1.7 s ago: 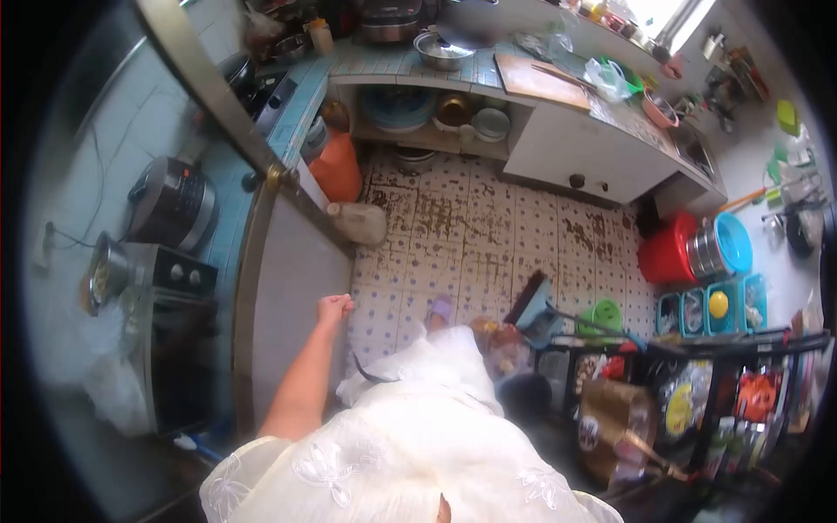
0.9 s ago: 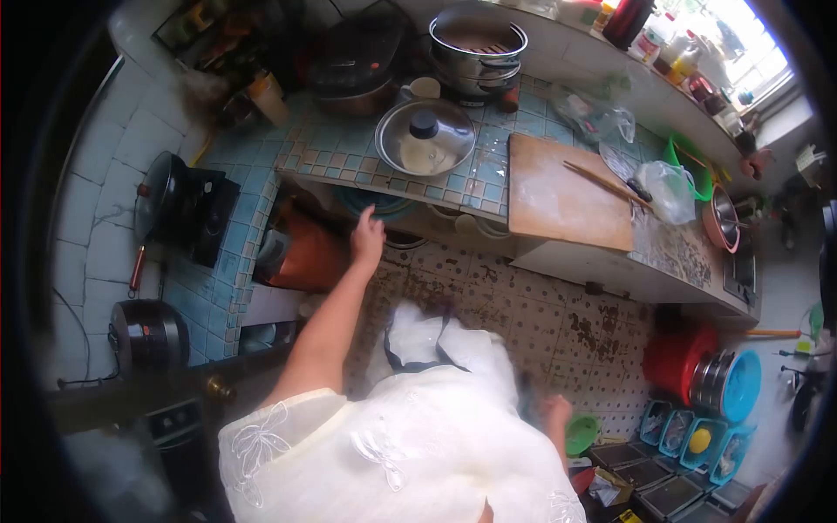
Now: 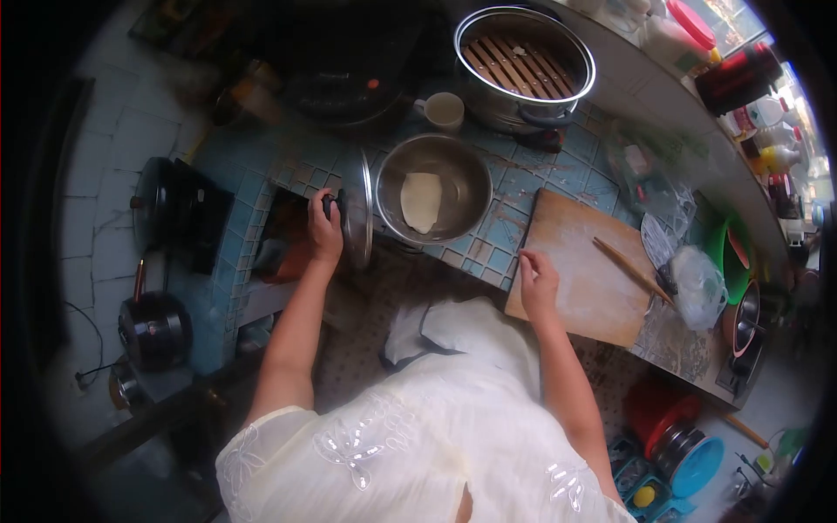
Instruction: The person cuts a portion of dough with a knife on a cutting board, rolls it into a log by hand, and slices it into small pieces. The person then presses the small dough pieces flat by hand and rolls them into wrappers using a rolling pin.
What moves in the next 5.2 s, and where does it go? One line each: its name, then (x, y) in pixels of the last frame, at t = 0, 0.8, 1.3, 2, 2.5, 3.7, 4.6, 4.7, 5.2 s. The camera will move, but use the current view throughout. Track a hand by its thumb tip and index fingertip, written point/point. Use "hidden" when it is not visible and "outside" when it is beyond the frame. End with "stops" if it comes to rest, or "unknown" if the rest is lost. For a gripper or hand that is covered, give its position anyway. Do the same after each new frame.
glass lid with black knob: (356, 209) (329, 182) stops
large lump of dough: (421, 201) (419, 184) (439, 187) (530, 273) (579, 284) (568, 264) (564, 263) (563, 263) (479, 207)
cleaver with black handle: (658, 254) (658, 254) (658, 254) (658, 254) (658, 254) (636, 263) (587, 247) (631, 243) (642, 236)
left hand: (333, 204)/(328, 190) (333, 180)/(324, 165) (389, 182)/(377, 163) (524, 224)/(538, 227) (593, 278)/(579, 261) (571, 280)/(576, 241) (566, 282)/(573, 244) (559, 282)/(568, 245) (495, 208)/(479, 179)
right hand: (521, 259)/(522, 254) (402, 203)/(418, 170) (450, 180)/(437, 172) (592, 290)/(572, 269) (607, 275)/(597, 276) (641, 295)/(646, 272) (587, 281)/(591, 268) (620, 279)/(630, 264) (651, 268)/(647, 250)

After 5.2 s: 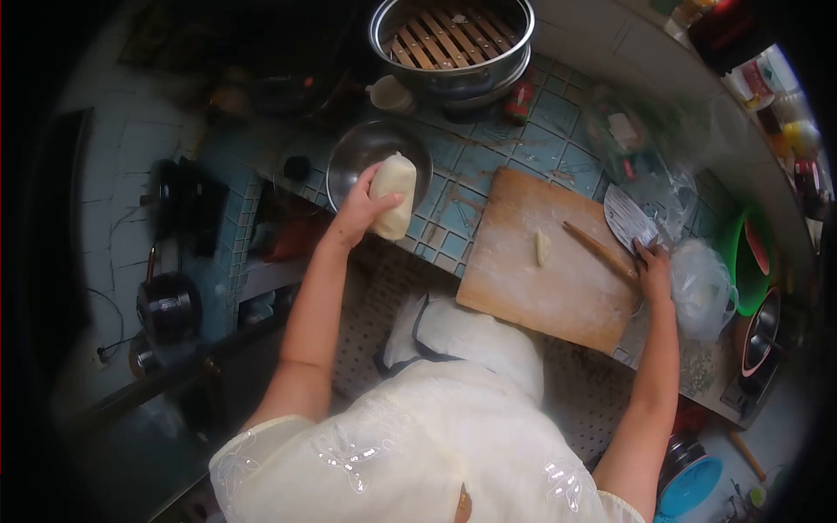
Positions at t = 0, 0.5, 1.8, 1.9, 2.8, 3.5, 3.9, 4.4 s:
glass lid with black knob: (303, 170) (303, 170) (383, 175) stops
large lump of dough: (392, 196) (395, 170) stops
small piece of dough: (541, 247) (541, 247) (554, 309) (562, 307) (576, 281) (522, 275) (495, 270) (548, 263)
left hand: (402, 197)/(398, 166) (334, 151)/(323, 133) (390, 178)/(378, 154) (393, 180)/(380, 154) (571, 299)/(585, 286) (520, 268)/(524, 261) (490, 264)/(494, 255) (540, 275)/(545, 245)
right hand: (640, 264)/(636, 241) (569, 254)/(569, 229) (575, 300)/(562, 292) (579, 299)/(571, 287) (704, 293)/(706, 284) (631, 288)/(629, 281) (511, 287)/(522, 255) (567, 252)/(571, 234)

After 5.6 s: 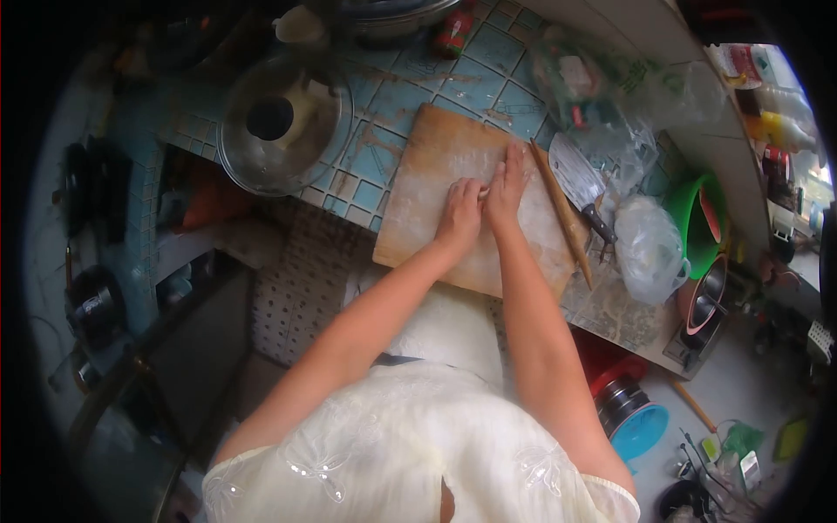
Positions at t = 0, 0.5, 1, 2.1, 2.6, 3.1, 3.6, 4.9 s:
small piece of dough: (483, 191) (482, 187) (482, 190) hidden hidden hidden hidden (492, 175)
right hand: (495, 167)/(510, 143) (502, 163)/(515, 139) (503, 161)/(516, 134) (498, 166)/(514, 142) (497, 167)/(512, 142) (501, 161)/(518, 134) (499, 163)/(512, 138) (510, 142)/(520, 114)

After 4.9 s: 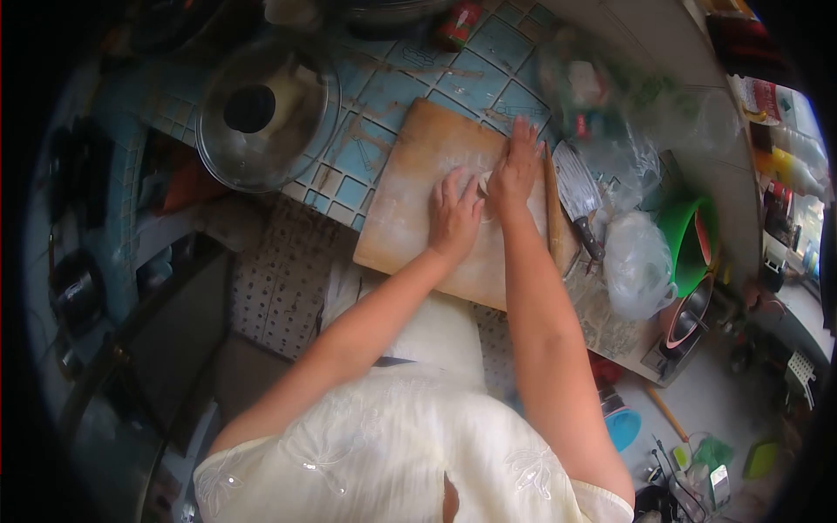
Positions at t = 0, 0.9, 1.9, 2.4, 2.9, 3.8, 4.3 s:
small piece of dough: (485, 182) (478, 197) hidden hidden (481, 194) (479, 199) hidden
left hand: (468, 205)/(472, 190) (479, 204)/(481, 187) (468, 215)/(476, 198) (478, 215)/(483, 197) (483, 211)/(483, 191) (483, 216)/(486, 197) (488, 219)/(492, 200)
right hand: (508, 147)/(521, 118) (492, 160)/(506, 130) (489, 176)/(496, 147) (496, 173)/(499, 138) (504, 169)/(505, 133) (498, 182)/(503, 146) (501, 179)/(511, 147)

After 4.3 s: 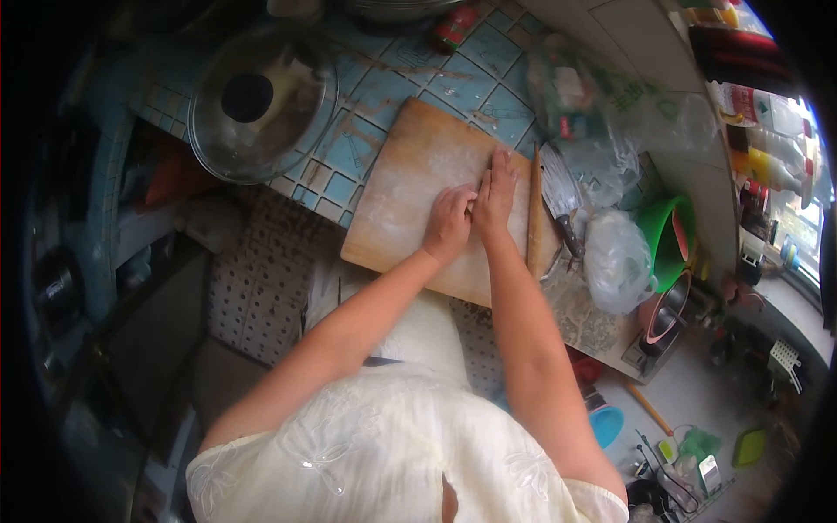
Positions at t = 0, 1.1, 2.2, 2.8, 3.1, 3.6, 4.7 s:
small piece of dough: hidden (480, 191) (482, 196) (469, 195) (484, 194) (485, 222) hidden
left hand: (474, 216)/(479, 197) (465, 209)/(467, 191) (476, 206)/(480, 192) (471, 207)/(475, 189) (422, 205)/(421, 182) (425, 221)/(430, 198) (583, 334)/(593, 297)
right hand: (487, 177)/(497, 146) (508, 164)/(515, 135) (496, 167)/(508, 141) (488, 170)/(498, 143) (497, 167)/(505, 143) (508, 210)/(491, 207) (608, 303)/(628, 261)

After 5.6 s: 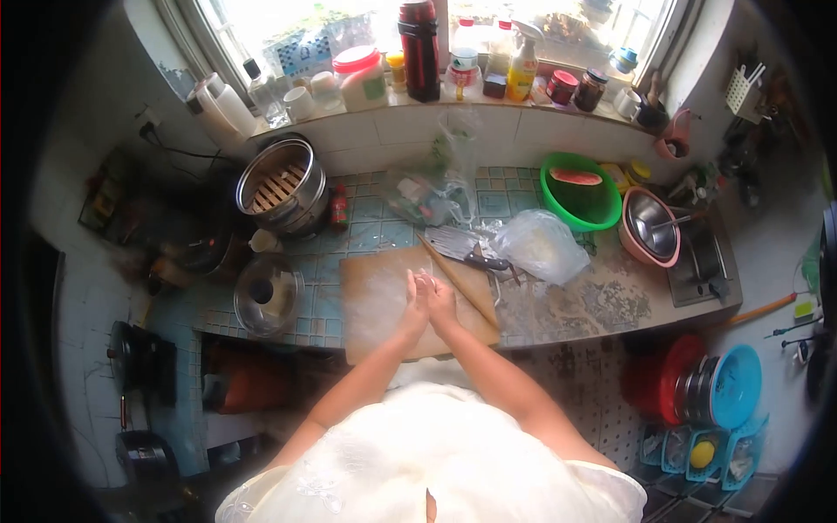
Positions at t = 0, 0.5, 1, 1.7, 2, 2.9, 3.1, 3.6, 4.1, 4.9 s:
small piece of dough: (422, 277) (431, 292) (420, 291) (428, 309) (424, 287) (418, 296) (413, 297) (411, 312) (424, 295) (383, 297)
left hand: (414, 276)/(422, 273) (401, 287)/(412, 278) (428, 304)/(423, 301) (416, 295)/(416, 285) (418, 288)/(430, 287) (424, 302)/(417, 288) (422, 306)/(418, 290) (413, 319)/(406, 314) (403, 306)/(401, 290) (355, 272)/(381, 255)
right hand: (420, 278)/(418, 274) (450, 253)/(445, 278) (422, 274)/(409, 283) (439, 266)/(434, 288) (428, 270)/(428, 263) (417, 297)/(413, 286) (414, 299)/(410, 288) (411, 319)/(402, 302) (415, 299)/(417, 298) (381, 312)/(382, 287)

